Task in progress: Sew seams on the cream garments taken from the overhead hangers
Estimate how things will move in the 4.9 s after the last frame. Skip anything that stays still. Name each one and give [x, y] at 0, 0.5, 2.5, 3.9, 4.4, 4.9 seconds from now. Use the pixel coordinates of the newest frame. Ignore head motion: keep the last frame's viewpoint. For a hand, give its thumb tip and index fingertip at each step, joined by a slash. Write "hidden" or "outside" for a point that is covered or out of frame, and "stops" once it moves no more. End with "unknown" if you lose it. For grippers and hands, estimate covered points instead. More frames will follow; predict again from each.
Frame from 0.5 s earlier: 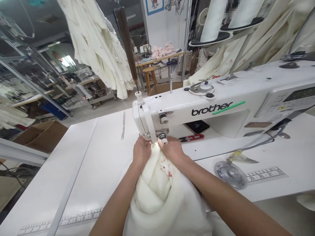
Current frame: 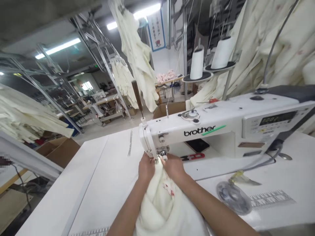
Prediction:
cream fleece garment with pink print: [162, 205] [162, 178] outside outside outside hidden

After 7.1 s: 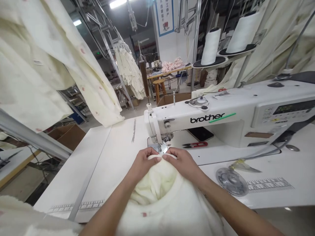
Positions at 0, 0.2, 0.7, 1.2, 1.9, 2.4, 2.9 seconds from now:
cream fleece garment with pink print: [162, 203] [163, 197] [162, 195] [163, 200] [163, 204] [163, 199] [162, 188]
left hand: [161, 157]/[159, 158] [157, 154]/[159, 154] [157, 150]/[159, 151] [155, 149]/[158, 149] [156, 146]/[156, 145] stops
right hand: [164, 154]/[168, 162] [166, 153]/[167, 156] [167, 149]/[169, 151] [168, 148]/[168, 149] [165, 145]/[168, 149] [165, 144]/[167, 149] [171, 141]/[169, 144]

